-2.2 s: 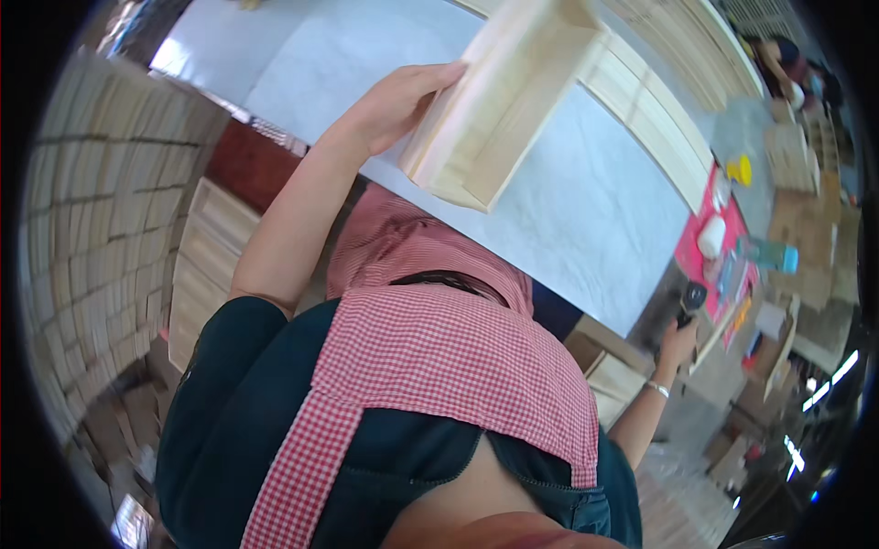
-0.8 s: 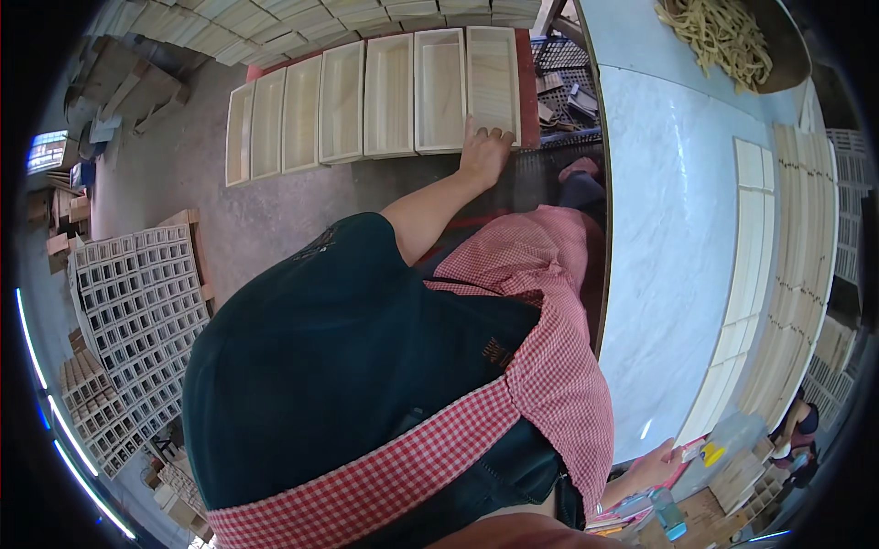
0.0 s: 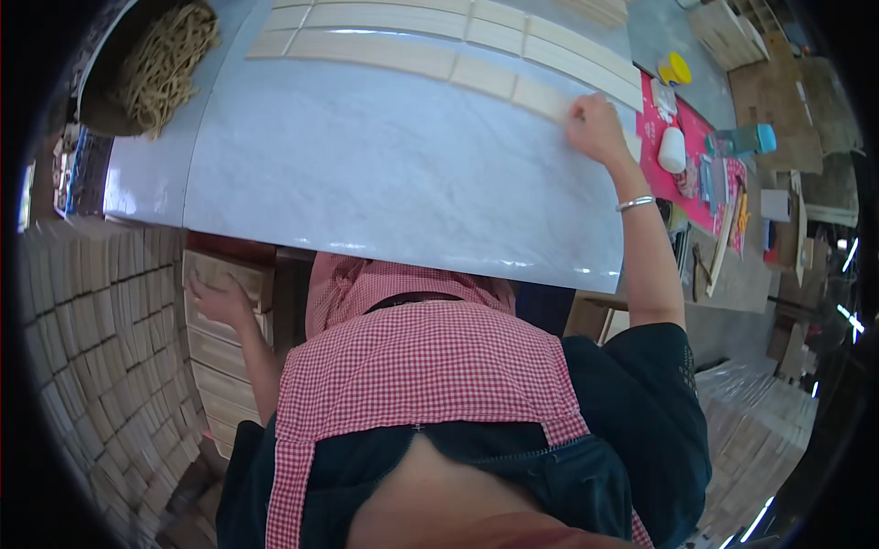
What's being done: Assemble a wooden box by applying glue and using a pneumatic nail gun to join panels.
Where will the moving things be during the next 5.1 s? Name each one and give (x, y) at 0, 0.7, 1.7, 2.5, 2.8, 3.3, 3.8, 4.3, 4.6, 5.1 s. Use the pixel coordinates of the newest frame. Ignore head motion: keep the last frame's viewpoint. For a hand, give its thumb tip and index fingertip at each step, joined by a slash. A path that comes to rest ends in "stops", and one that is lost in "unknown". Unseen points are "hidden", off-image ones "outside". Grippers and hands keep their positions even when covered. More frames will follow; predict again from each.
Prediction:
wooden box with bottom panel: (229, 281) hidden hidden (206, 278) (206, 278) (206, 278) (206, 278) (206, 278) hidden hidden
folding wooden box frame: (450, 69) (439, 64) (461, 145) (472, 141) (469, 139) (437, 146) (367, 169) (476, 144) (484, 141) (431, 120)
yellow rubber band: hidden hidden hidden hidden hidden hidden (201, 78) (269, 65) (361, 62) (641, 273)
left hand: (222, 274)/(196, 268) (242, 78)/(257, 62) (367, 113)/(374, 79) (383, 168)/(381, 104) (381, 175)/(377, 99) (392, 171)/(393, 115) (403, 179)/(400, 161) (382, 183)/(382, 119) (372, 181)/(379, 117) (354, 178)/(354, 107)
right hand: (575, 127)/(576, 115) (609, 143)/(611, 141) (468, 184)/(485, 179) (472, 179)/(491, 174) (436, 187)/(433, 159) (379, 197)/(347, 170) (202, 93)/(206, 85) (238, 93)/(238, 92) (362, 84)/(377, 82) (679, 263)/(667, 266)

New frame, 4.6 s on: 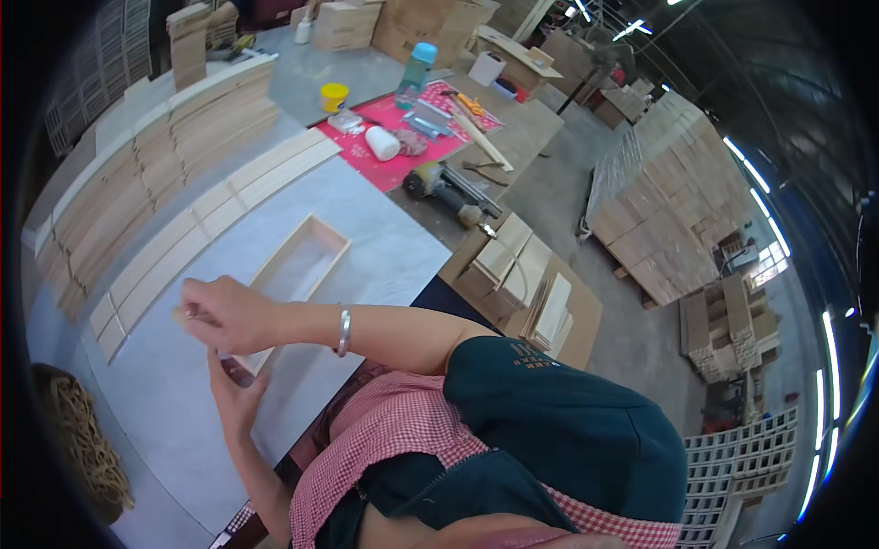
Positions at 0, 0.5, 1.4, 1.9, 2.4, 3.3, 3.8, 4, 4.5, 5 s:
folding wooden box frame: (288, 281) (265, 305) (257, 297) (264, 303) (260, 307) (265, 299) (271, 301) (291, 313) (325, 313) (315, 327)
yellow rubber band: (181, 316) (444, 224) (479, 379) (771, 264) (698, 257) (617, 250) (526, 253) (464, 255) (253, 265) (257, 306)
left hand: (264, 379)/(223, 340) (254, 389)/(205, 350) (241, 382)/(200, 346) (248, 393)/(202, 352) (244, 389)/(199, 347) (249, 386)/(203, 344) (254, 389)/(208, 347) (268, 396)/(220, 353) (301, 381)/(247, 337) (304, 385)/(232, 338)
right hand: (195, 327)/(200, 318) (453, 189)/(452, 200) (486, 355)/(487, 368) (740, 267)/(735, 247) (669, 130)/(666, 134) (614, 225)/(608, 228) (487, 385)/(493, 394) (474, 355)/(481, 359) (280, 287)/(264, 267) (247, 303)/(256, 295)

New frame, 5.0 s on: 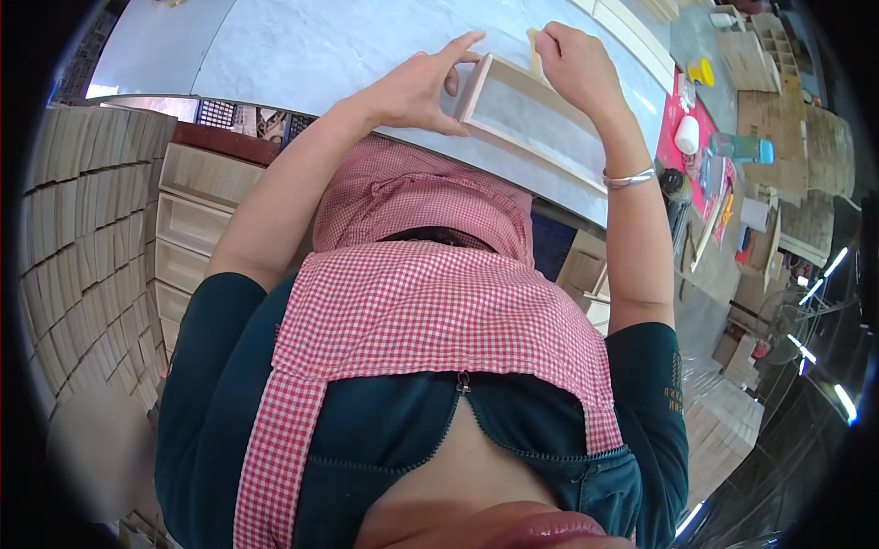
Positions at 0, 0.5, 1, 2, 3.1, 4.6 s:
yellow rubber band: (534, 52) (483, 67) (506, 112) (522, 148) (527, 154) hidden
left hand: (454, 130)/(481, 32) (455, 134)/(492, 46) (454, 124)/(487, 51) (451, 102)/(456, 65) (436, 97)/(440, 71) (382, 37)/(360, 56)
right hand: (537, 39)/(543, 49) (494, 80)/(499, 88) (469, 171)/(476, 176) (611, 193)/(618, 165) (596, 185)/(595, 176) (806, 355)/(804, 353)

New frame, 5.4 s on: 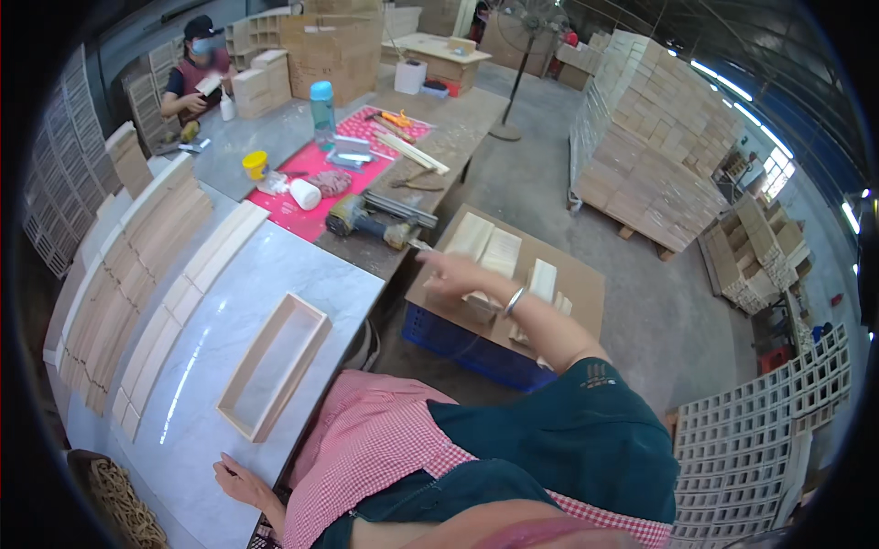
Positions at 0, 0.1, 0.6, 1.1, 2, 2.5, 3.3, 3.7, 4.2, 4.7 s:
folding wooden box frame: (275, 366) (275, 366) (275, 366) (275, 366) (275, 366) (276, 365) (259, 376) (257, 378) (261, 378) (258, 391)
yellow rubber band: hidden hidden hidden hidden hidden (300, 373) (276, 389) hidden hidden hidden
left hand: (222, 459)/(233, 472) (222, 451)/(232, 464) (216, 446)/(230, 464) (215, 458)/(230, 472) (218, 464)/(209, 457) (242, 446)/(234, 442) (220, 449)/(222, 442) (209, 426)/(201, 408) (210, 425)/(209, 413) (210, 432)/(213, 433)
right hand: (435, 282)/(422, 258) (478, 218)/(473, 190) (500, 155)/(504, 137) (495, 260)/(505, 247) (385, 254)/(380, 240) (331, 294)/(329, 288) (308, 324)/(306, 323) (287, 303)/(276, 296) (288, 305)/(281, 311) (282, 316)/(276, 319)

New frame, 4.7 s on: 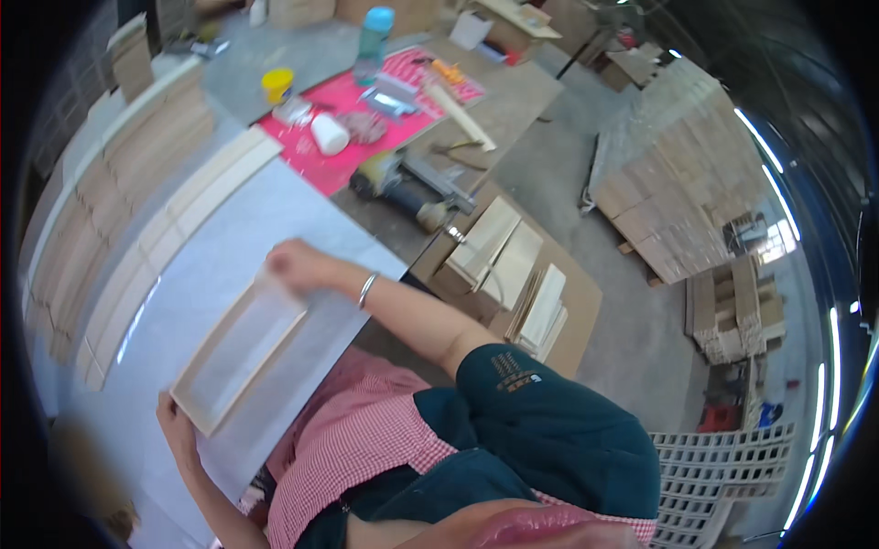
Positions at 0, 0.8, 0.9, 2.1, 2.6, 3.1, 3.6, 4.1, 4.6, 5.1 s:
left hand: (183, 395)/(186, 394) (253, 429)/(197, 405) (257, 431)/(197, 407) (253, 489)/(177, 428) (180, 520)/(165, 463) (195, 517)/(183, 454) (197, 513)/(191, 450) (201, 520)/(191, 458) (192, 525)/(169, 462) (193, 526)/(174, 455)
right hand: (279, 272)/(272, 274) (253, 444)/(261, 439) (254, 447)/(263, 442) (220, 470)/(229, 462) (199, 477)/(200, 466) (223, 466)/(226, 459) (233, 463)/(240, 461) (230, 465)/(233, 458) (221, 477)/(235, 476) (229, 469)/(231, 462)

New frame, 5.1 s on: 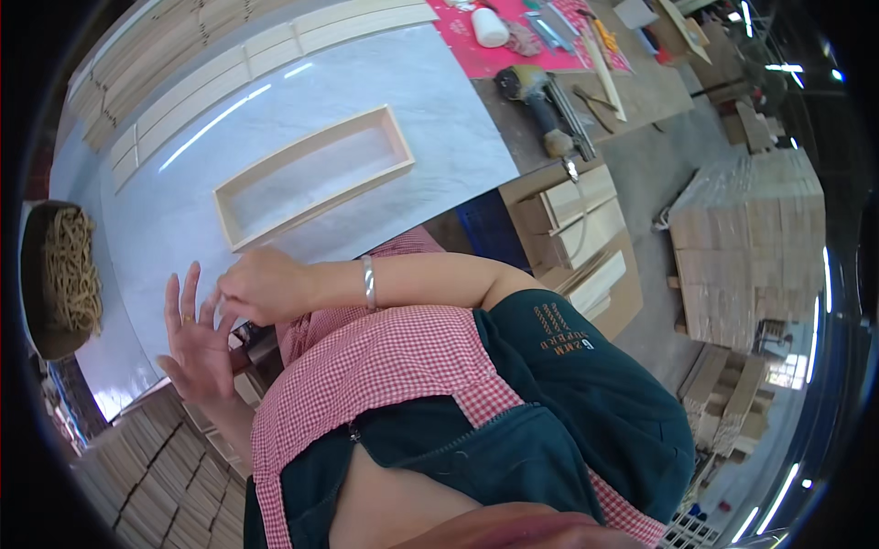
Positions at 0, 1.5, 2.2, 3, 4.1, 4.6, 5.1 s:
white glue bottle with red nozzle: (489, 26) (307, 183) (358, 208) (355, 133) (348, 131) (344, 128) (334, 118)
pink checkered rag: (523, 40) (522, 37) (395, 64) (494, 39) stops
left hand: (161, 359)/(176, 272) (328, 131)/(344, 130) (383, 169)/(387, 169) (303, 138)/(326, 128) (357, 232)/(336, 198) stops
right hand: (232, 305)/(239, 298) (497, 25)/(511, 19) (426, 67)/(437, 65) (343, 179)/(353, 129) (289, 180)/(292, 142) (283, 180)/(287, 138) (274, 167)/(280, 123)

